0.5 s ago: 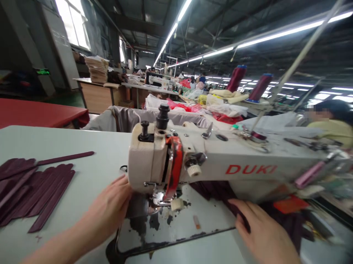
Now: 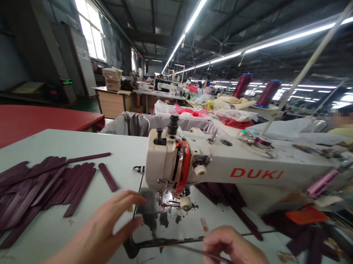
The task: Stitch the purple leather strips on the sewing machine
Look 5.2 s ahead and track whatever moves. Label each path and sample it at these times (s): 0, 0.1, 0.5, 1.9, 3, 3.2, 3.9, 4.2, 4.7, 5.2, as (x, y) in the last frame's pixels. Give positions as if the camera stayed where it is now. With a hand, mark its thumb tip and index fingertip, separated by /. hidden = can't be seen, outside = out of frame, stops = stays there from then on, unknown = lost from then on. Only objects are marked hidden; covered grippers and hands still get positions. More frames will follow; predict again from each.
purple leather strip: (193, 245) (182, 251) (155, 226) (157, 209) (139, 223) (156, 218) (158, 217) (159, 216) (157, 213) (157, 212)
left hand: (137, 219)/(142, 208) (148, 245)/(149, 239) (156, 234)/(153, 204) (149, 223)/(169, 209) (146, 223)/(135, 228) (155, 223)/(152, 230) (151, 222)/(168, 211) (150, 225)/(167, 210) (148, 223)/(168, 206) (148, 223)/(167, 210)

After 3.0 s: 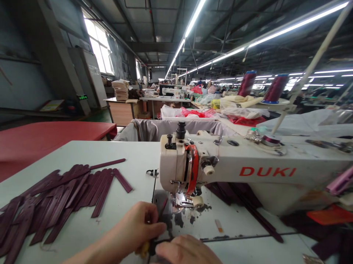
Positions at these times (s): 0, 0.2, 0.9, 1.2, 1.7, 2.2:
purple leather strip: (156, 224) (171, 219) (173, 218) (174, 217) (172, 213) (172, 213)
left hand: (162, 224)/(153, 228) (171, 223)/(169, 230) (167, 222)/(182, 211) (166, 225)/(182, 211) (164, 223)/(182, 207) (165, 223)/(181, 211)

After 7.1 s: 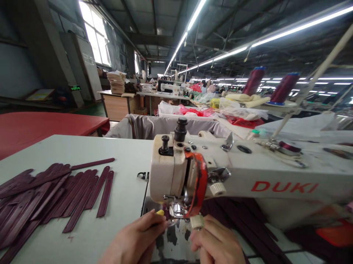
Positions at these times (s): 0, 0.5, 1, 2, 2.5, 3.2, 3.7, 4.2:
purple leather strip: (165, 213) (163, 225) (161, 239) (164, 234) (166, 214) (134, 200) (113, 190) (113, 190)
purple leather strip: hidden hidden hidden hidden hidden (216, 221) outside (164, 250)

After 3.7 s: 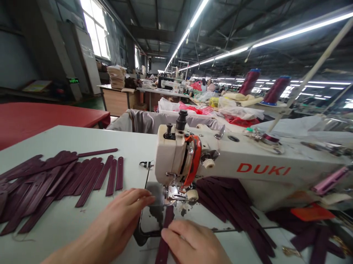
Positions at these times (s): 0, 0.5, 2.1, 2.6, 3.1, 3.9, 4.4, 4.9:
purple leather strip: (165, 236) (164, 220) hidden (158, 214) (166, 209) (166, 195) (165, 192) (148, 165)
purple leather strip: hidden hidden hidden hidden hidden (206, 196) (218, 197) (166, 224)
left hand: (135, 210)/(156, 203) (152, 222)/(172, 205) (162, 177)/(161, 178) (157, 212)/(158, 190) (154, 220)/(178, 204) (152, 217)/(174, 200) (148, 217)/(170, 205) (146, 182)/(154, 184)
right hand: (179, 232)/(168, 232) (170, 219)/(160, 216) (191, 221)/(184, 229) unknown

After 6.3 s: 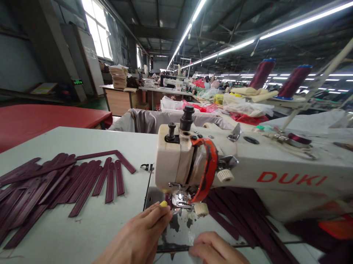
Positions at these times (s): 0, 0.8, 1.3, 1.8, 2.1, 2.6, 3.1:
purple leather strip: (168, 209) (143, 231) (169, 225) (171, 226) (169, 225) (168, 202) hidden
purple leather strip: hidden hidden hidden hidden hidden (225, 211) (179, 256)
left hand: (155, 234)/(180, 216) (148, 220)/(156, 209) (155, 228)/(172, 224) (156, 232)/(179, 219) (157, 232)/(180, 215) (157, 233)/(178, 215) (156, 190)/(160, 200)

